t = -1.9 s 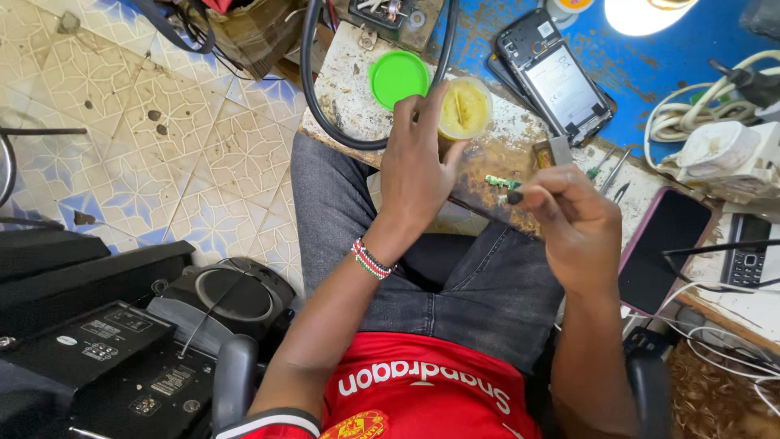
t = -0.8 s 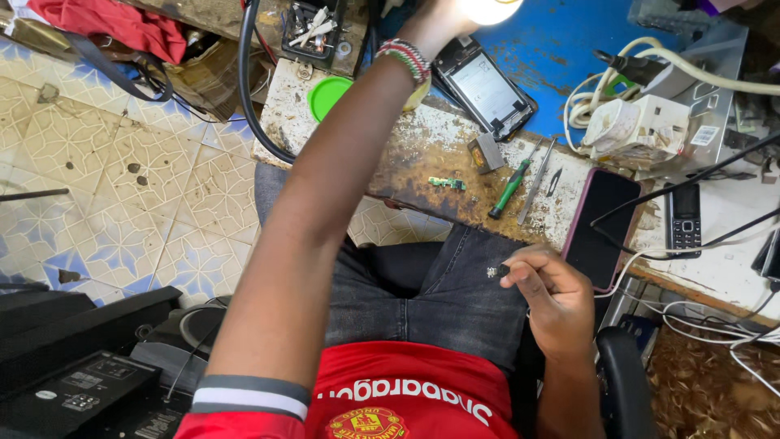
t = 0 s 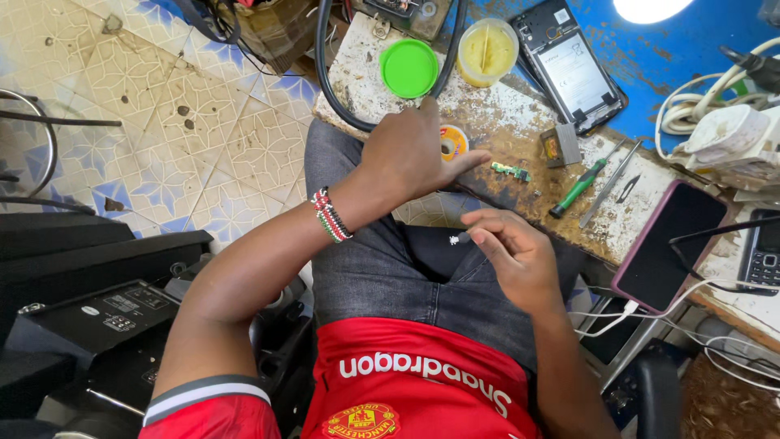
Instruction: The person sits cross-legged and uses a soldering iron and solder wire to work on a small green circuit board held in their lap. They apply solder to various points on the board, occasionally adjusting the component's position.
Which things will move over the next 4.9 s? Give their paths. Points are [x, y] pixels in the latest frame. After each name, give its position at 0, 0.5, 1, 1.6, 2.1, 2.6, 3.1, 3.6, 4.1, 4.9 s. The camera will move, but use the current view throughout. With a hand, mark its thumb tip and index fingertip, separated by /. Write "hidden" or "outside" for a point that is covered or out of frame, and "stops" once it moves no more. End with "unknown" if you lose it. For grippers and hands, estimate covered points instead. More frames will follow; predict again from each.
small black connector with metal tip: [462, 238] [450, 228] [447, 157] [494, 95] [453, 149] [461, 204] [418, 200] [422, 206] [430, 207] [429, 182]
soldering iron: hidden hidden hidden hidden hidden hidden outside outside outside [578, 261]
left hand: [486, 160]/[427, 133] [452, 245]/[448, 222] [461, 170]/[461, 154] [501, 114]/[499, 96] [448, 170]/[446, 155] [452, 219]/[454, 210] [411, 213]/[415, 211] [413, 218]/[417, 219] [422, 217]/[425, 217] [425, 189]/[415, 188]
right hand: [480, 232]/[472, 234] [466, 235]/[457, 242] [458, 185]/[468, 173] [452, 218]/[466, 228] [664, 286]/[649, 268] outside outside outside outside [603, 272]/[588, 276]

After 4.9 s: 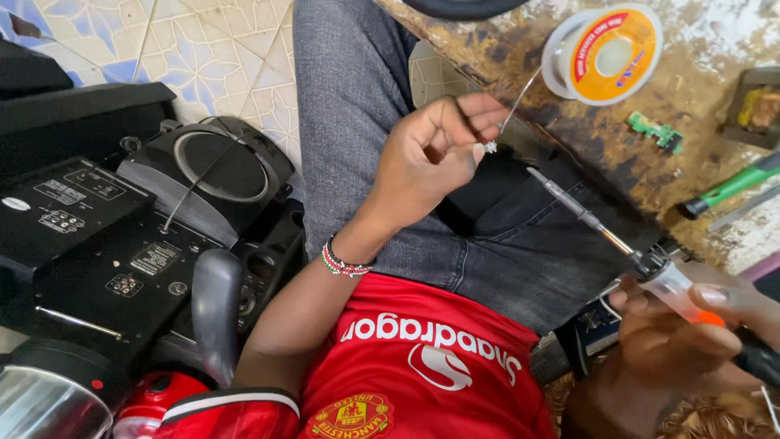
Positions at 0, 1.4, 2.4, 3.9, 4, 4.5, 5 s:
small black connector with metal tip: [489, 148] [474, 159] [473, 163] [453, 158] [449, 158] [441, 160] [453, 150]
soldering iron: [668, 278] [636, 258] [678, 278] [676, 283] stops
left hand: [479, 155]/[467, 157] [468, 167]/[455, 163] [467, 173]/[459, 167] [440, 176]/[433, 163] [439, 178]/[429, 167] [436, 168]/[434, 148] [433, 159]/[447, 140]
right hand: [707, 310]/[673, 296] [677, 297]/[677, 268] [744, 353]/[724, 278] [712, 336]/[680, 308] [711, 334]/[677, 307] stops

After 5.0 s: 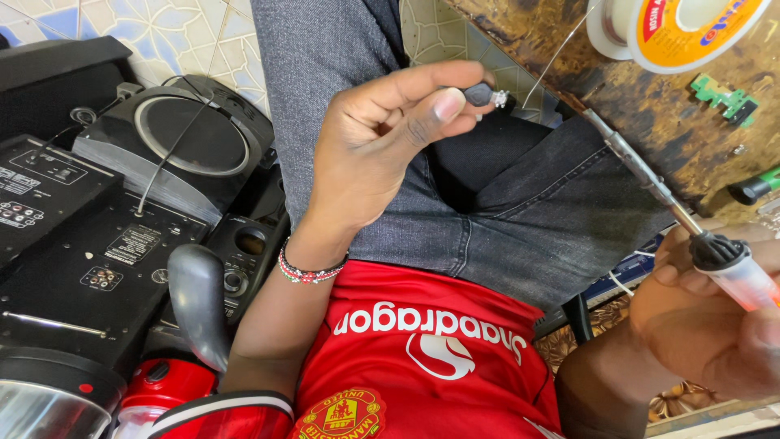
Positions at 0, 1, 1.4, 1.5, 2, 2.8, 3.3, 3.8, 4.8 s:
small black connector with metal tip: [484, 95] [501, 94] [508, 96] stops
soldering iron: [729, 265] [715, 246] [707, 232] [707, 229] [706, 223] stops
left hand: [456, 110]/[476, 80] [478, 98]/[493, 86] [485, 95]/[501, 80] [486, 96]/[503, 81] [488, 96]/[505, 79] [486, 94]/[502, 80] [486, 95]/[499, 83] [487, 94]/[500, 85] [490, 100]/[501, 88]
right hand: [765, 326]/[723, 294] [771, 327]/[755, 261] [754, 286]/[718, 262] [765, 299]/[703, 259] [752, 278]/[700, 255] [754, 280]/[720, 248] [750, 270]/[708, 248] [754, 273]/[726, 233] [747, 273]/[704, 251]

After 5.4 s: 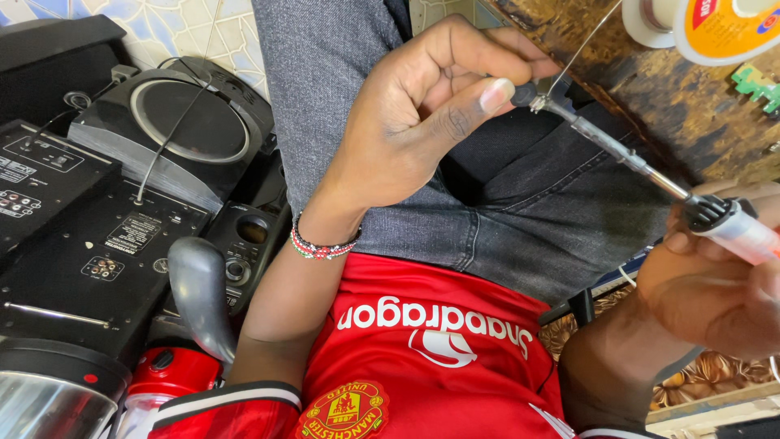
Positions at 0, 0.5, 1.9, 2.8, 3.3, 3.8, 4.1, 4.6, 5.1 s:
right hand: [771, 284]/[713, 253] [765, 278]/[712, 258] [770, 283]/[745, 238] [768, 304]/[714, 258] [765, 287]/[720, 255] [765, 287]/[710, 262] [759, 283]/[714, 260] [761, 282]/[718, 259] [774, 312]/[716, 253]

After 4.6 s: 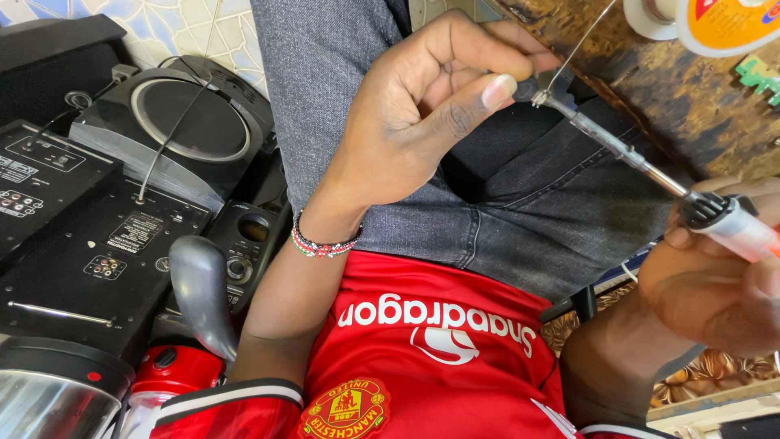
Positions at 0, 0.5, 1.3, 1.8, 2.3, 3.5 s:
right hand: [765, 279]/[722, 256] [779, 309]/[720, 250] [779, 279]/[718, 250] [773, 290]/[712, 258] [771, 283]/[713, 252] [766, 280]/[706, 253]

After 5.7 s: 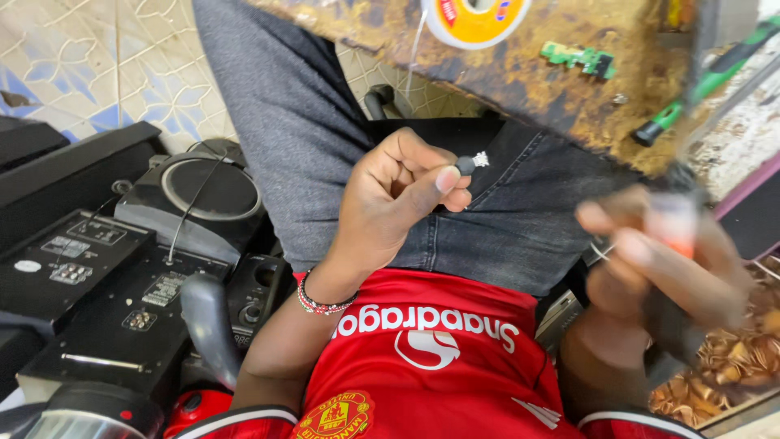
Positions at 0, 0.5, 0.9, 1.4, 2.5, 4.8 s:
small black connector with metal tip: [470, 163] [502, 146] [514, 31] stops
soldering iron: [673, 213] [667, 72] [666, 140] [650, 56] [713, 260] [728, 286]
small green circuit board: [578, 60] [578, 60] [578, 60] [578, 60] [544, 92] [555, 61]
left hand: [452, 183]/[445, 180] [481, 182]/[491, 161] [498, 86]/[474, 95] [536, 167]/[507, 205] [511, 125]/[521, 167] [524, 121]/[551, 141]
right hand: [620, 256]/[640, 239] [597, 95]/[604, 126] [587, 167]/[602, 198] [602, 58]/[592, 98] [753, 330]/[745, 261] [761, 315]/[738, 297]

